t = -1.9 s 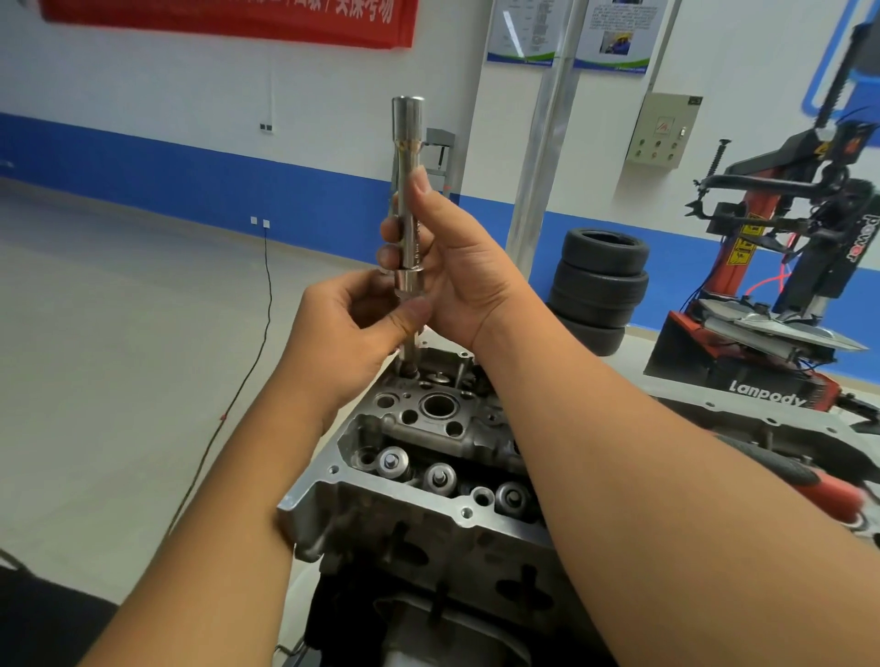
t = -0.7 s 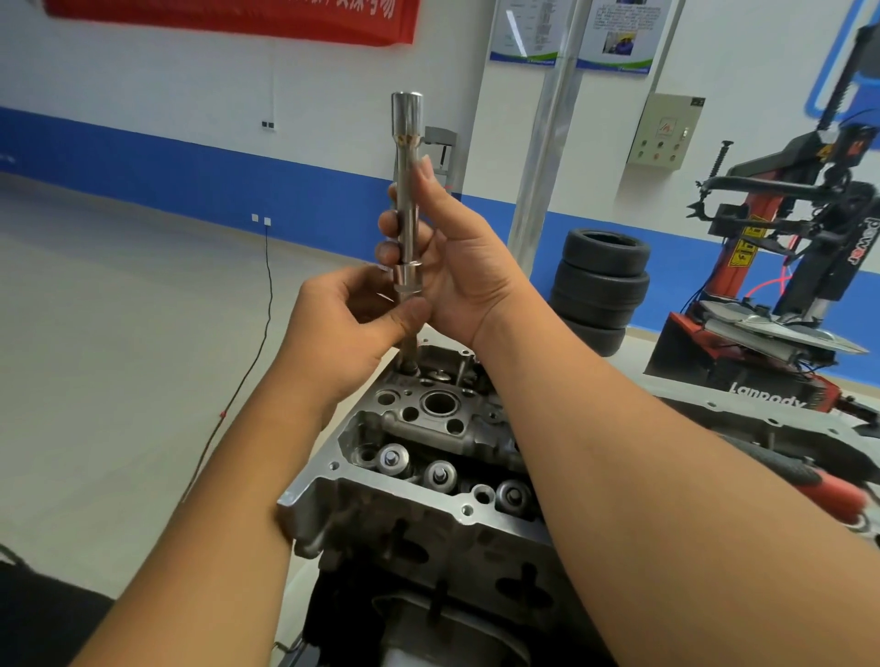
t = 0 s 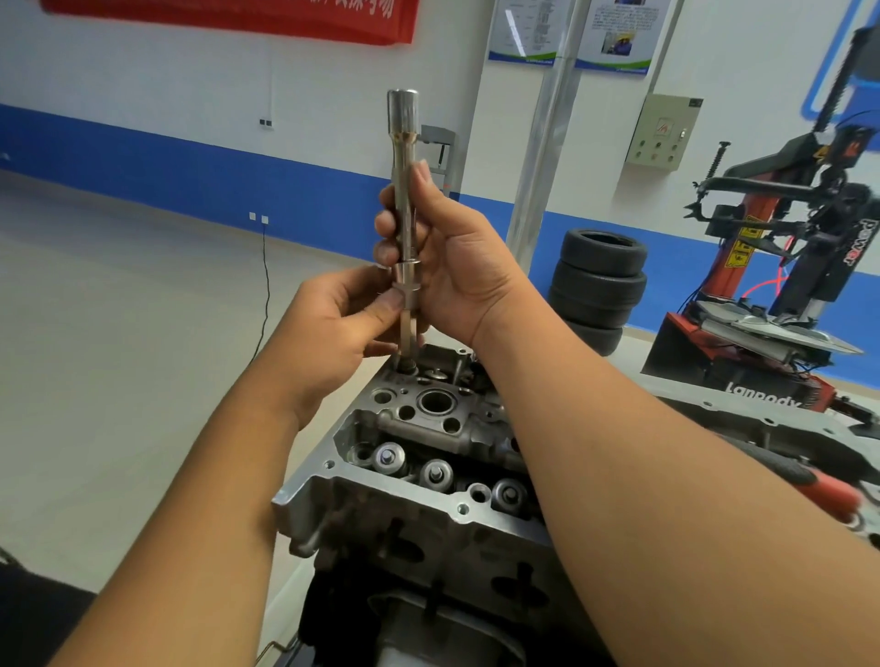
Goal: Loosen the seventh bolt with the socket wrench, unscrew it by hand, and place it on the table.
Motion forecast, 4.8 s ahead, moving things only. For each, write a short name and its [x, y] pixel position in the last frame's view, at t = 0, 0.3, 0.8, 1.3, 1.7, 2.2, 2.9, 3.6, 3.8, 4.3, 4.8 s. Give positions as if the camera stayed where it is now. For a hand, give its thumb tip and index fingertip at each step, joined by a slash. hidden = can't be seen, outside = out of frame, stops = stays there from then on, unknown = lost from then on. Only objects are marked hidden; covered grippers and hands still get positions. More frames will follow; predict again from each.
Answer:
long bit socket: [408, 314] [404, 292] [405, 316] [404, 313] [406, 313] [403, 319] [405, 315] [404, 285] [407, 314] [404, 312] [402, 294]
left hand: [401, 291]/[416, 288] [424, 296]/[420, 290] [405, 284]/[415, 288] [399, 284]/[414, 285] [395, 279]/[414, 292] [405, 289]/[411, 287] [403, 284]/[418, 287] [421, 294]/[412, 287] [399, 277]/[416, 286] [397, 284]/[412, 286] [413, 305]/[415, 288]

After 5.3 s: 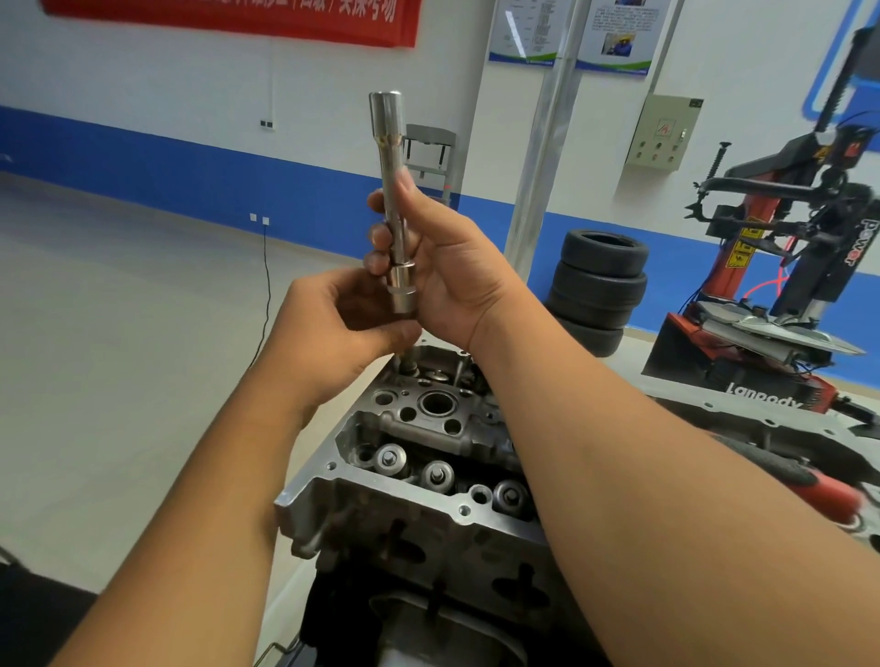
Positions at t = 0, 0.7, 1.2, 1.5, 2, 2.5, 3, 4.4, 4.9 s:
long bit socket: [403, 303] [405, 303] [403, 299] [406, 314] [404, 312] [403, 320] [402, 320] [399, 295] [401, 294]
left hand: [416, 334]/[409, 295] [402, 324]/[412, 296] [404, 309]/[408, 288] [403, 284]/[416, 285] [395, 283]/[411, 279] [413, 286]/[404, 282] [410, 284]/[403, 282] [425, 307]/[413, 291] [422, 299]/[415, 289]
right hand: [383, 186]/[371, 221] [387, 192]/[373, 222] [395, 183]/[372, 220] [391, 185]/[380, 221] [399, 175]/[371, 217] [396, 175]/[367, 216] [387, 179]/[372, 213] [377, 186]/[383, 229] [381, 184]/[377, 224]

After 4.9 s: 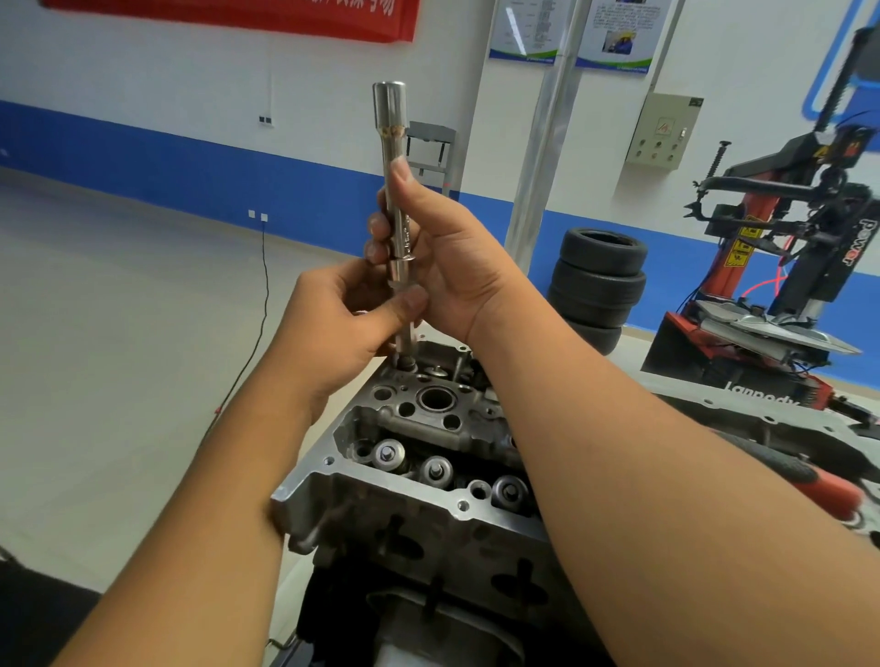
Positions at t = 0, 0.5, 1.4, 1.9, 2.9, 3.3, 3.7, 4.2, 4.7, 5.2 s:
left hand: [422, 293]/[416, 283] [413, 315]/[415, 289] [413, 319]/[414, 285] [403, 316]/[410, 286] [424, 325]/[410, 288] [414, 323]/[412, 285] [406, 319]/[413, 288] [417, 330]/[408, 292] [433, 328]/[407, 293] [420, 320]/[413, 285]
right hand: [382, 177]/[377, 218] [389, 170]/[385, 217] [383, 175]/[383, 214] [391, 176]/[372, 213] [394, 167]/[372, 213] [397, 168]/[374, 214] [398, 168]/[371, 213] [399, 168]/[373, 214] [389, 172]/[389, 214] [391, 168]/[386, 212]

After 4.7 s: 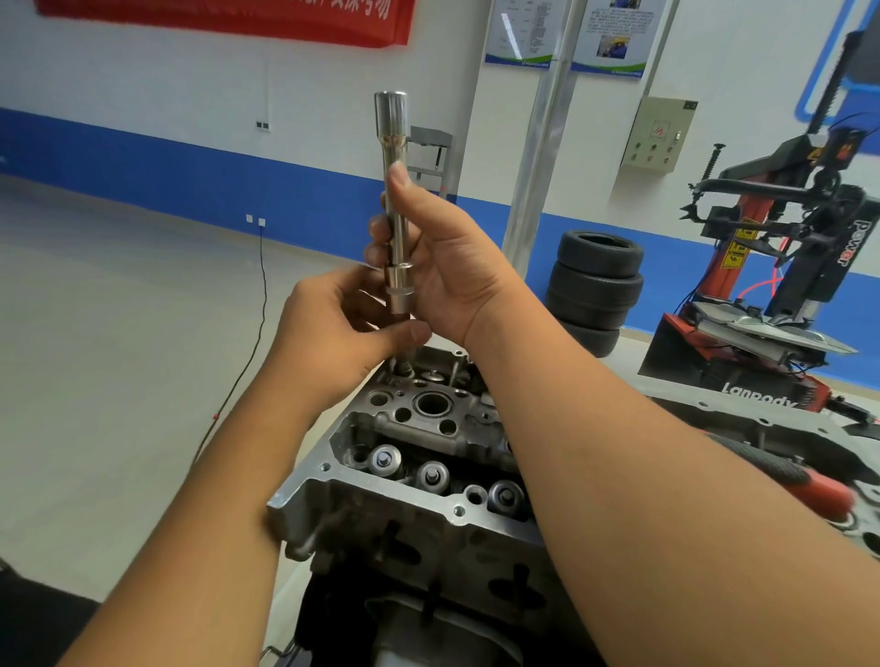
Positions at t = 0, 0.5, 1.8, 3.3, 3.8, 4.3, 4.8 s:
chrome socket extension bar: [395, 180] [397, 180] [400, 180] [388, 181] [386, 180] [403, 183] [475, 105]
long bit socket: [400, 304] [401, 301] [402, 305] [398, 297] [397, 306] [402, 313] [416, 275]
left hand: [428, 332]/[403, 298] [415, 325]/[408, 290] [412, 340]/[403, 301] [408, 317]/[415, 305] [402, 330]/[404, 307] [405, 364]/[416, 357] [410, 353]/[424, 361]
right hand: [383, 178]/[383, 220] [385, 174]/[381, 219] [387, 175]/[374, 217] [385, 170]/[367, 220] [389, 172]/[358, 224] [401, 151]/[380, 232] [507, 80]/[442, 169]

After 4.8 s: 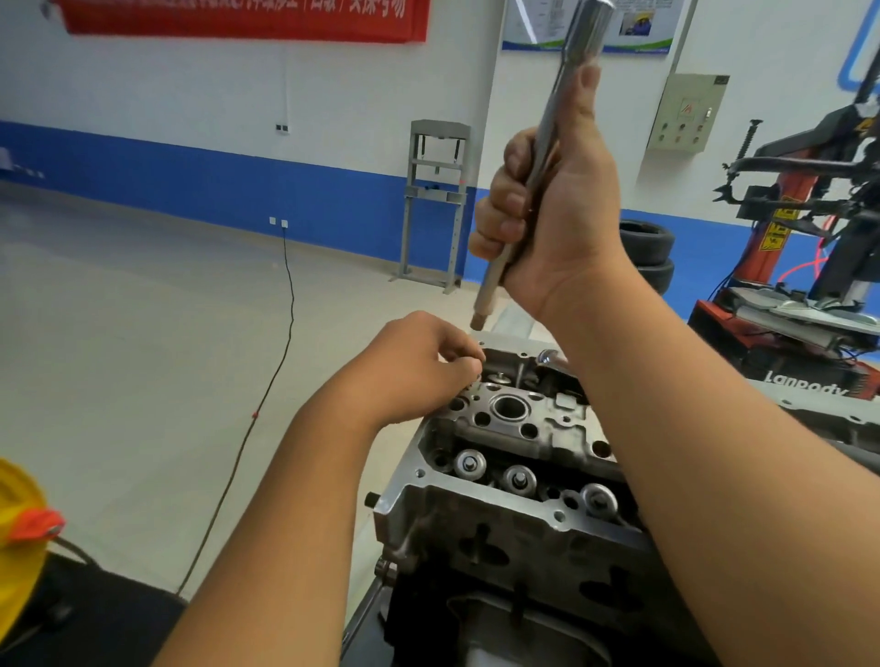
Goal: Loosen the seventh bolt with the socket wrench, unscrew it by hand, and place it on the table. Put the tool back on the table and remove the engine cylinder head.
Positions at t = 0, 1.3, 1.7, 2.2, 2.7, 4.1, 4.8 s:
chrome socket extension bar: [557, 110] outside hidden hidden hidden [713, 390] hidden
long bit socket: [492, 282] outside hidden hidden hidden [644, 595] hidden
red-handled ratchet wrench: outside outside hidden hidden hidden [700, 420] hidden
left hand: [476, 357]/[490, 365] outside unknown
right hand: [588, 81]/[523, 176] outside unknown

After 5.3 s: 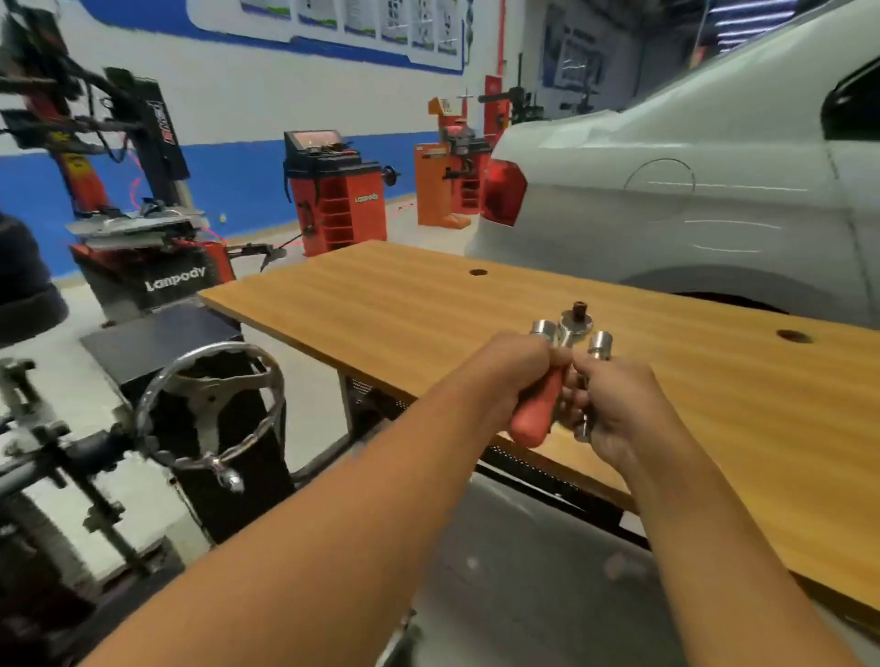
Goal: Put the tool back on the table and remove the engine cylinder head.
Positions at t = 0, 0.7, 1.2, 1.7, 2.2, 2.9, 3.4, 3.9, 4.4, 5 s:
chrome socket extension bar: [594, 378] [623, 418] [624, 425] [624, 425] [624, 425] hidden hidden hidden hidden hidden
long bit socket: [545, 333] [602, 386] [588, 409] [588, 409] [588, 409] hidden hidden hidden hidden hidden
red-handled ratchet wrench: [549, 381] [602, 420] [603, 424] [603, 424] [603, 424] hidden hidden hidden hidden hidden
aluminium engine cylinder head: outside outside outside outside outside outside outside outside outside [88, 271]
left hand: [563, 366]/[566, 373] [600, 384]/[599, 388] [576, 397]/[594, 393] [540, 418]/[560, 406] [554, 433]/[572, 428] outside outside outside outside outside
right hand: [572, 363]/[563, 370] [654, 422]/[670, 391] [657, 445]/[677, 412] [669, 447]/[676, 417] [673, 450]/[685, 425] [149, 361]/[161, 351] outside outside outside [231, 195]/[238, 184]

